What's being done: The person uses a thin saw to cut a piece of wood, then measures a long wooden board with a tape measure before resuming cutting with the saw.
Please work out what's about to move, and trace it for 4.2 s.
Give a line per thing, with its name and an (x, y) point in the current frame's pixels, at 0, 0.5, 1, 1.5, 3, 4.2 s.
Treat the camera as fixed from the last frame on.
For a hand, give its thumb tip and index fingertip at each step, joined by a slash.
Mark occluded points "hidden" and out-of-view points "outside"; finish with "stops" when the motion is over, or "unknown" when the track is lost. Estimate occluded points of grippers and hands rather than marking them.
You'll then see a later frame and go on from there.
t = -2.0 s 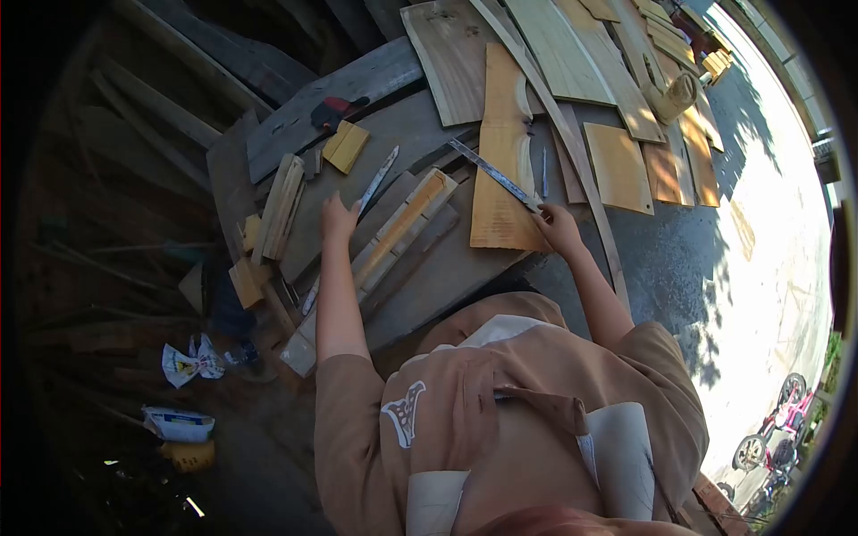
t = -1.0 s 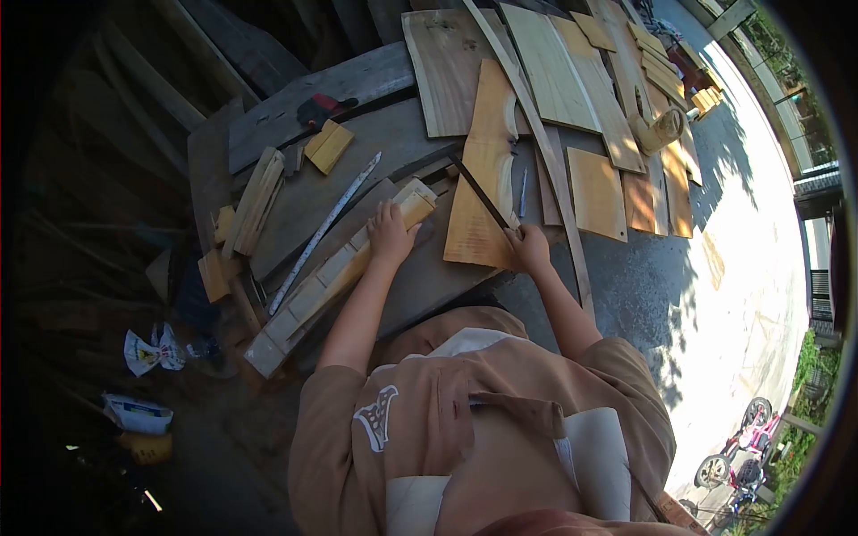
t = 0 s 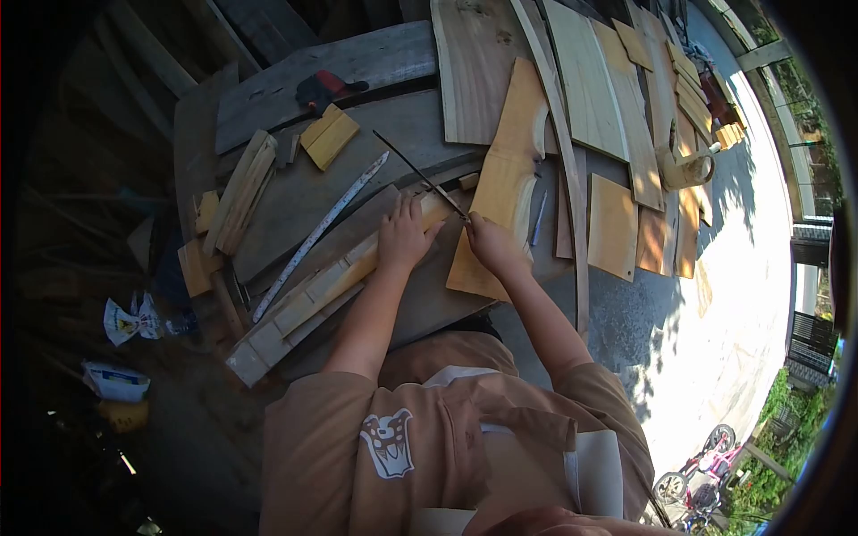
thin metal saw blade: (425, 177) (431, 182) (462, 211) (459, 206) (422, 160) (456, 195)
right hand: (467, 225)/(475, 224) (473, 233)/(479, 234) (509, 257)/(514, 258) (498, 258)/(502, 260) (464, 214)/(468, 215) (501, 244)/(506, 248)

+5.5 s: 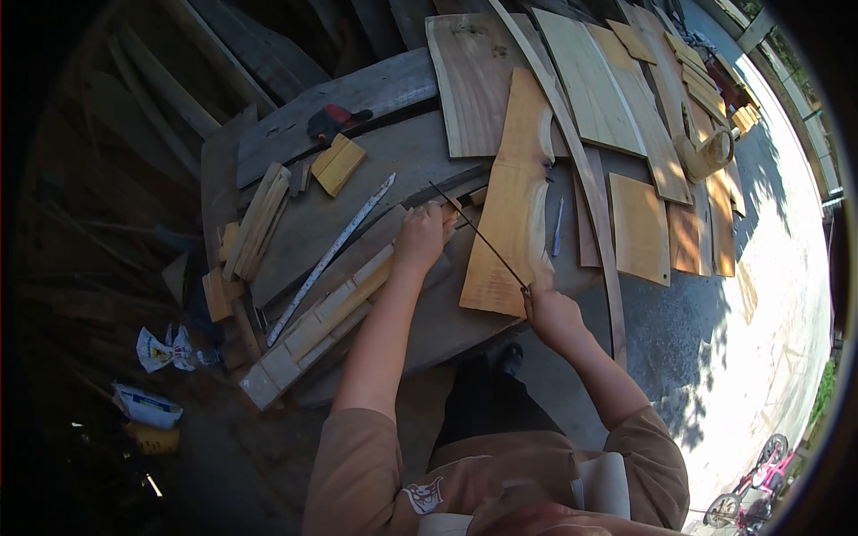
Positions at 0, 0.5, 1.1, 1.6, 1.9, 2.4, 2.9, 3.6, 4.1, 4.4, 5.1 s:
thin metal saw blade: (479, 234) (474, 228) (453, 204) (431, 183) (480, 235) (439, 189) (428, 180) (429, 182) (455, 206) (446, 197) (450, 201)
right hand: (525, 298)/(535, 301) (524, 286)/(530, 287) (504, 261)/(510, 264) (475, 230)/(485, 239) (527, 296)/(534, 296) (486, 243)/(492, 247) (475, 229)/(483, 233) (473, 226)/(483, 234) (502, 257)/(512, 263) (493, 254)/(500, 257) (493, 255)/(502, 259)

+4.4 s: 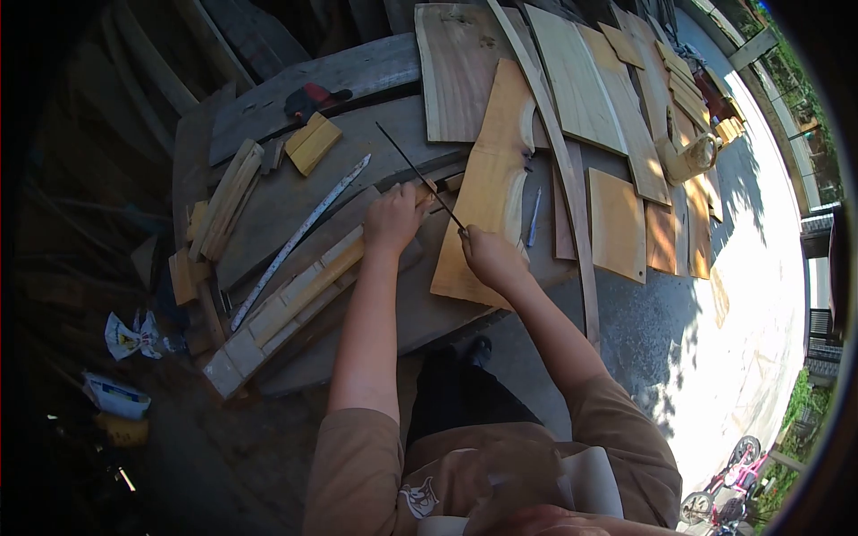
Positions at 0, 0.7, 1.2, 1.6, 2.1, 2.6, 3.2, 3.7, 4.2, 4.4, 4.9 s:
thin metal saw blade: (422, 178) (426, 182) (440, 199) (452, 208) (455, 207) (413, 168) (460, 217) (421, 177) (426, 183) (410, 168) (439, 193)
right hand: (468, 240)/(475, 243) (468, 241)/(477, 245) (486, 254)/(493, 263) (500, 265)/(505, 273) (509, 265)/(511, 272) (458, 223)/(463, 229) (506, 279)/(514, 285) (463, 229)/(472, 237) (469, 231)/(479, 240) (451, 217)/(459, 224) (485, 242)/(496, 252)

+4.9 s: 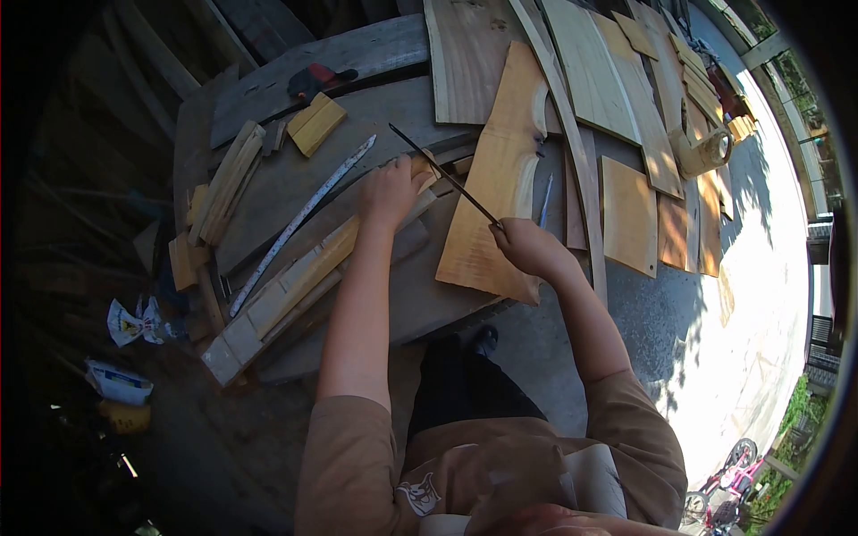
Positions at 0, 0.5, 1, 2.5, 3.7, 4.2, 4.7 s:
thin metal saw blade: (446, 176) (448, 178) (454, 185) (454, 186) (450, 185) (416, 144) (470, 194)
right hand: (495, 228)/(505, 240) (500, 233)/(511, 238) (508, 250)/(520, 254) (509, 252)/(518, 254) (504, 253)/(511, 255) (467, 201)/(474, 207) (529, 251)/(538, 257)

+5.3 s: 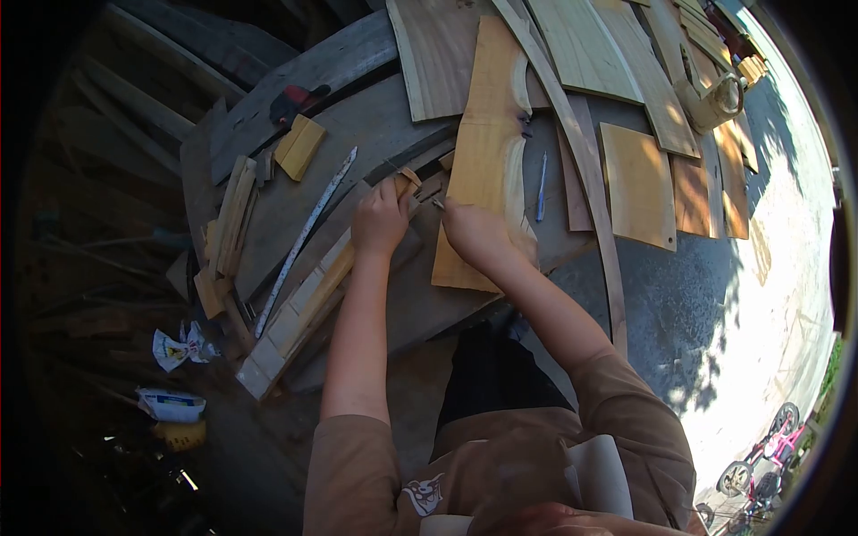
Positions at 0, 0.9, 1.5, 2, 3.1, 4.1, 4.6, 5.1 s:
thin metal saw blade: (391, 163) (433, 199) (383, 159) (436, 201) (401, 171) (382, 159) (454, 213) (394, 167)
right hand: (444, 212)/(454, 214) (495, 255)/(506, 254) (440, 206)/(453, 211) (498, 258)/(512, 261) (458, 221)/(474, 227) (438, 200)/(455, 208) (514, 272)/(528, 278) (457, 220)/(469, 226)

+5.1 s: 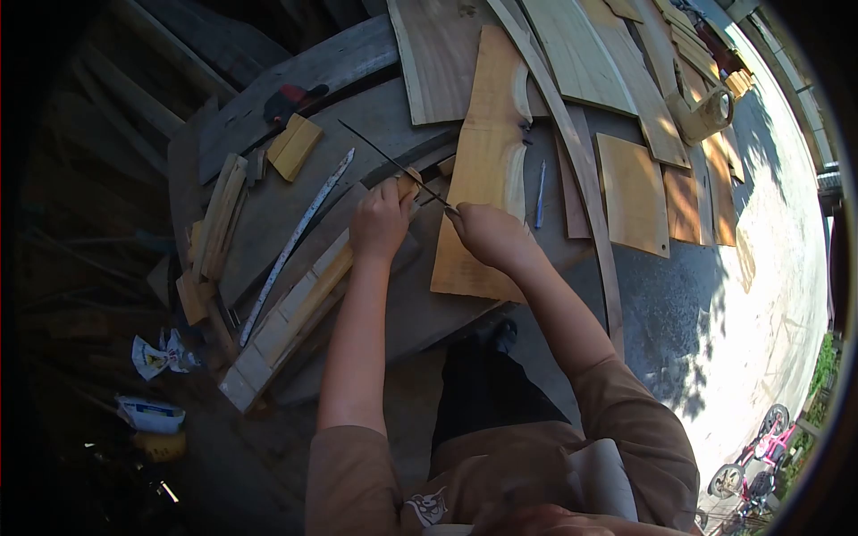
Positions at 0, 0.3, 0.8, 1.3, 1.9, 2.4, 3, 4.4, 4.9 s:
thin metal saw blade: (398, 166) (466, 224) (418, 182) (390, 160) (420, 183) (470, 229) (437, 199) (409, 175) (448, 207)
right hand: (462, 223)/(472, 230) (525, 286)/(537, 292) (478, 242)/(487, 245) (446, 207)/(457, 215) (481, 238)/(492, 245) (527, 290)/(537, 294) (497, 256)/(508, 263) (476, 231)/(484, 230) (512, 272)/(522, 271)

